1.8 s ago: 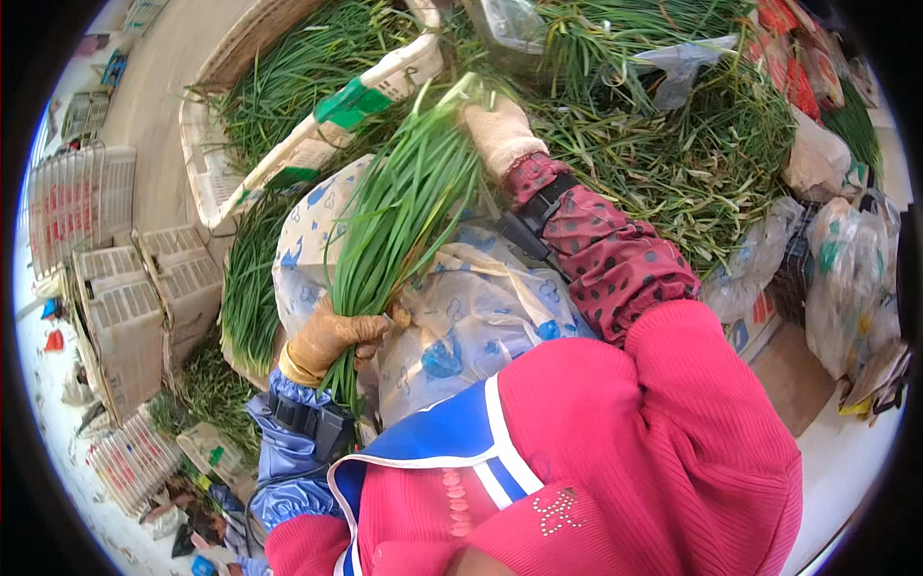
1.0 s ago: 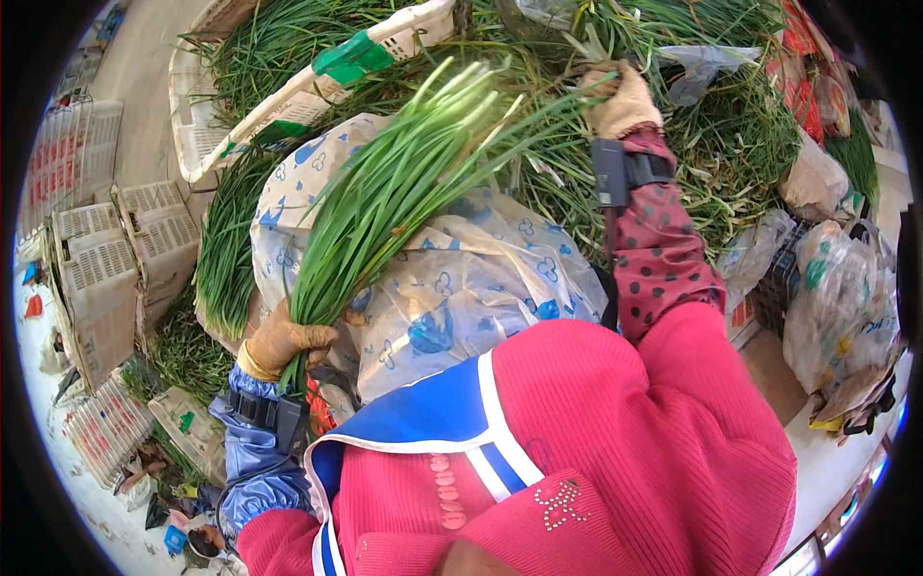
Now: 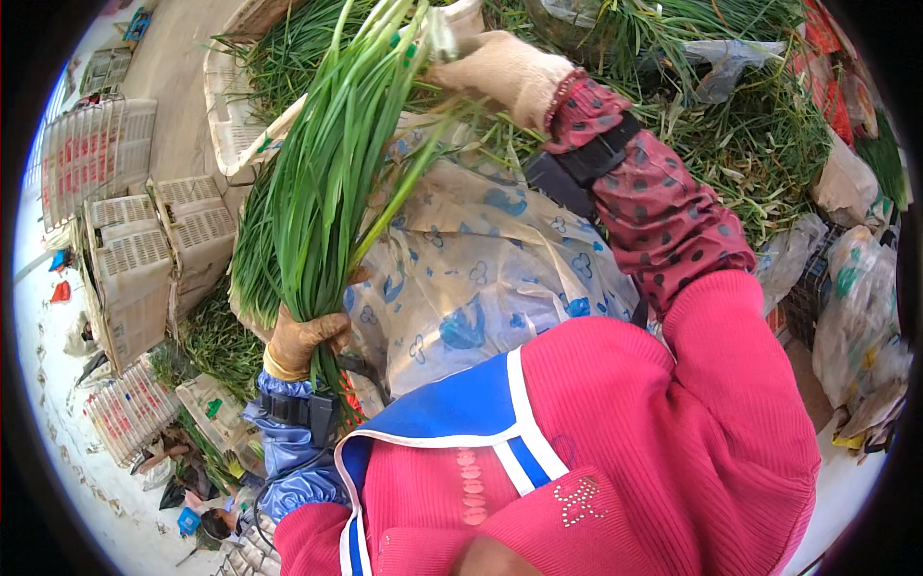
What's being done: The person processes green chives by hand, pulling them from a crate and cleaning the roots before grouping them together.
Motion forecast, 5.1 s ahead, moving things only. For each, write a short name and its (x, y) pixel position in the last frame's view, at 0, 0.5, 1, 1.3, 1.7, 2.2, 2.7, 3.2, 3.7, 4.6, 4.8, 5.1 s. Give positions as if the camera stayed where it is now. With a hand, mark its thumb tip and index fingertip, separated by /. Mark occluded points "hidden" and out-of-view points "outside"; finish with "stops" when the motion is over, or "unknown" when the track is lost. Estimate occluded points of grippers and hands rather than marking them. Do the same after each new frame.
bunch of green chives: (339, 158) (320, 183) (279, 165) (270, 146) (289, 151) (312, 180) (416, 172) (425, 204) (470, 180) (501, 198) (506, 203) (497, 203)
left hand: (349, 318)/(348, 274) (350, 311)/(348, 295) (325, 291)/(329, 235) (307, 316)/(315, 247) (308, 331)/(321, 276) (315, 355)/(321, 304) (351, 321)/(358, 268) (280, 244)/(252, 190) (365, 100)/(315, 62) (481, 171)/(507, 185) (474, 166)/(507, 184) (465, 153)/(504, 164)
right hand: (433, 72)/(444, 70) (556, 101)/(563, 63) (433, 342)/(416, 340) (424, 58)/outside (348, 67)/(346, 59) (562, 30)/(563, 20) (448, 49)/(395, 63) (483, 54)/(430, 60) (508, 58)/(438, 87) (578, 80)/(571, 63) (598, 81)/(593, 62) (778, 63)/(782, 52)

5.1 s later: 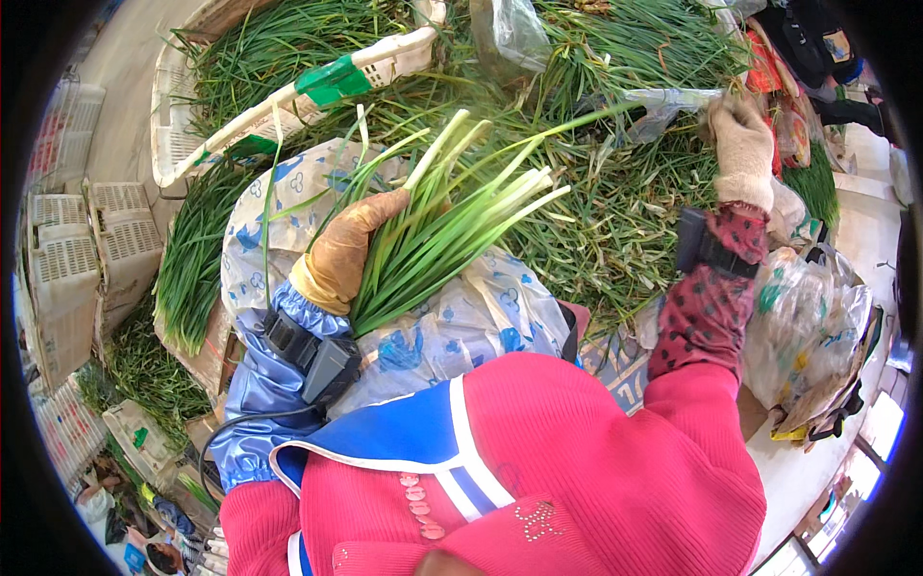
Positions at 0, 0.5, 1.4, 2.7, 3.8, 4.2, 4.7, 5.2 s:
bunch of green chives: (430, 238) (427, 246) (409, 246) (418, 237) (425, 240) (421, 244) (451, 274) (430, 275)
left hand: (402, 189)/(437, 200) (418, 221)/(425, 192) (389, 197)/(399, 180) (382, 187)/(387, 177) (388, 183)/(405, 178) (389, 184)/(409, 180) (460, 237)/(456, 239) (366, 191)/(355, 172)
right hand: (705, 104)/(710, 94) (446, 174)/(435, 118) (451, 178)/(457, 165) (489, 145)/(489, 96) (518, 167)/(507, 139) (527, 204)/(504, 169) (487, 251)/(501, 157) (483, 225)/(488, 205)

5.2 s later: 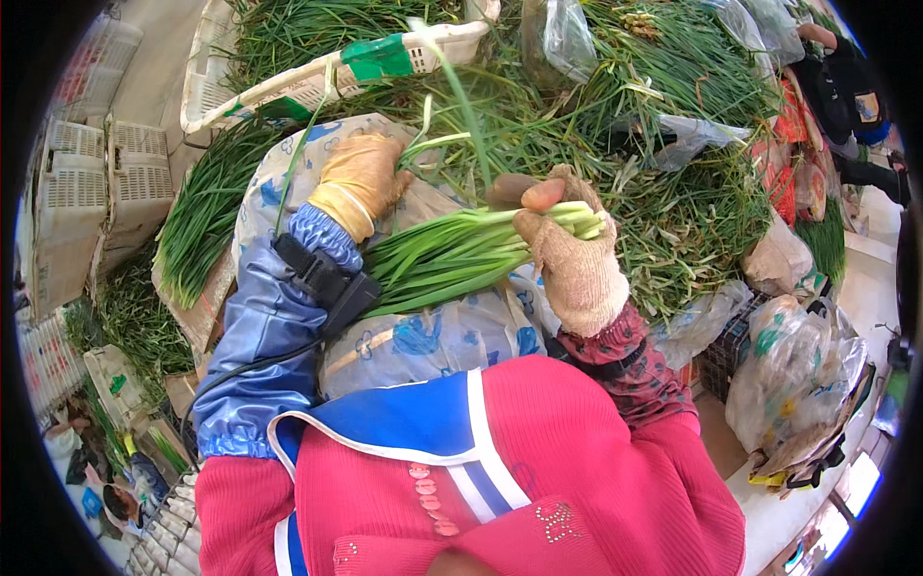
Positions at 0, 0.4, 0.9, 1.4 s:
bunch of green chives: (459, 253) (456, 234) (463, 243) (566, 170)
single loose chive stalk: (411, 151) (395, 113) hidden hidden
left hand: (401, 164)/(395, 143) (372, 151)/(360, 137) (497, 171)/(517, 79) (494, 147)/(496, 138)
right hand: (521, 214)/(530, 195) (532, 176)/(538, 159) (519, 150)/(517, 135) (795, 102)/(742, 74)

